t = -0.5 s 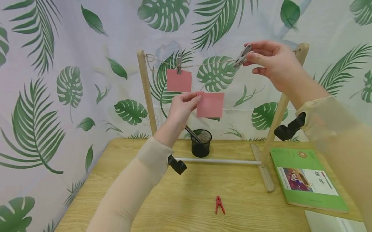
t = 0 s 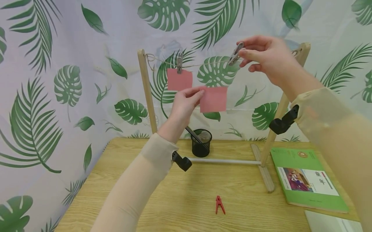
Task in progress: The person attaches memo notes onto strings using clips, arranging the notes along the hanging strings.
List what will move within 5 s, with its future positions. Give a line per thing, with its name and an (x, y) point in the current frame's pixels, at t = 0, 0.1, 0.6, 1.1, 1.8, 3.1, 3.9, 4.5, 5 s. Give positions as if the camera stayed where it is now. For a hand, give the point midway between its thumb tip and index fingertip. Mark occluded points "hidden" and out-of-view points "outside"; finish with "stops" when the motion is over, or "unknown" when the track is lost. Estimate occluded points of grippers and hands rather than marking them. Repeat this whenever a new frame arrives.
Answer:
pink memo note: (213, 100) (214, 98) (215, 95) (216, 91) (216, 90) (219, 90) (218, 87) (217, 87) (217, 84)
gray metal clip: (235, 54) (234, 54) (228, 52) (223, 53) (219, 62) (221, 69) (221, 68) (220, 68) (220, 65)
left hand: (209, 91) (209, 90) (210, 87) (211, 84) (212, 83) (213, 83) (213, 80) stops
right hand: (239, 55) (238, 54) (231, 53) (226, 54) (221, 62) (222, 69) (223, 68) (221, 67) (220, 63)

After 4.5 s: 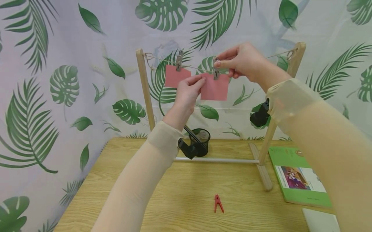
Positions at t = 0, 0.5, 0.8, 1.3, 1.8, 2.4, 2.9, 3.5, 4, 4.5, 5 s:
pink memo note: (214, 87) (214, 85) (216, 83) (215, 82) (215, 81) stops
left hand: (209, 79) (210, 80) (212, 82) (211, 83) (210, 83) (209, 83) (207, 85) (201, 97) (196, 109) (187, 116) (173, 122)
right hand: (218, 67) (218, 63) (218, 63) (219, 63) (219, 63) (218, 62) (222, 60) (236, 56) (245, 64) (243, 85) (241, 107)

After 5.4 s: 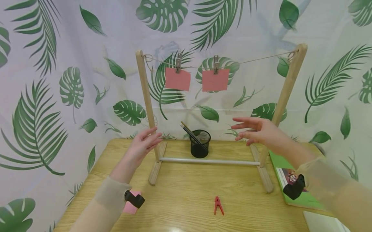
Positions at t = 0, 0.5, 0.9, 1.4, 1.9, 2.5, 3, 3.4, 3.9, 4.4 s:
left hand: (165, 130) (157, 140) (150, 149) (140, 162) (134, 171) (131, 178) (130, 182) (133, 184) (136, 187) (137, 187)
right hand: (236, 125) (232, 145) (230, 154) (226, 165) (225, 174) (223, 183) (222, 186) (221, 189) (219, 192) (219, 193)

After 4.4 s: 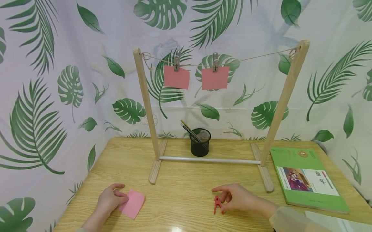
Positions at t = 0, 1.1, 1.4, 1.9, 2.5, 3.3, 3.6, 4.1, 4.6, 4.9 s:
pink memo note: (132, 204) (133, 198) (134, 197) (137, 194) (139, 191) (140, 184) (141, 180) (146, 178) (150, 177) (152, 176)
red plastic clip: (218, 204) (218, 205) (219, 204) (223, 193) (225, 186) (229, 179) (230, 176) (232, 172) (234, 168) (237, 165)
left hand: (137, 186) (137, 184) (139, 184) (141, 181) (143, 176) (145, 170) (145, 167) (149, 164) (153, 164) (154, 163)
right hand: (219, 193) (221, 192) (223, 191) (226, 183) (230, 178) (234, 170) (235, 167) (236, 163) (238, 158) (240, 155)

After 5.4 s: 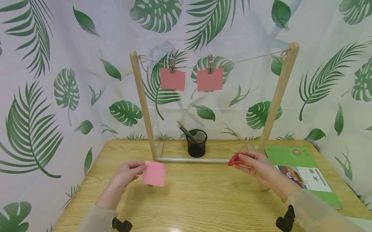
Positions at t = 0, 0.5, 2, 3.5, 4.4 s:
pink memo note: (154, 173) (161, 170) (199, 145) (226, 122) (238, 102)
red plastic clip: (235, 160) (235, 158) (250, 133) (275, 83) (272, 57)
left hand: (156, 161) (161, 158) (196, 135) (219, 113) (230, 95)
right hand: (238, 151) (238, 151) (252, 127) (279, 81) (274, 57)

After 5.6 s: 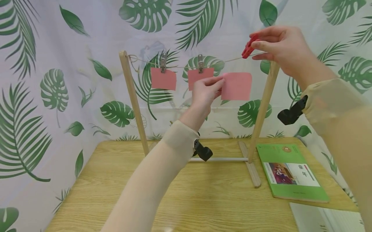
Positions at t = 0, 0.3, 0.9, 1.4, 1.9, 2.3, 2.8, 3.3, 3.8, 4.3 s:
pink memo note: (237, 86) (237, 86) (237, 84) (237, 83) (238, 82) (239, 81) stops
red plastic clip: (250, 48) (248, 48) (246, 51) (244, 56) (243, 59) (242, 61) stops
right hand: (251, 47) (249, 48) (246, 50) (243, 56) (242, 58) stops

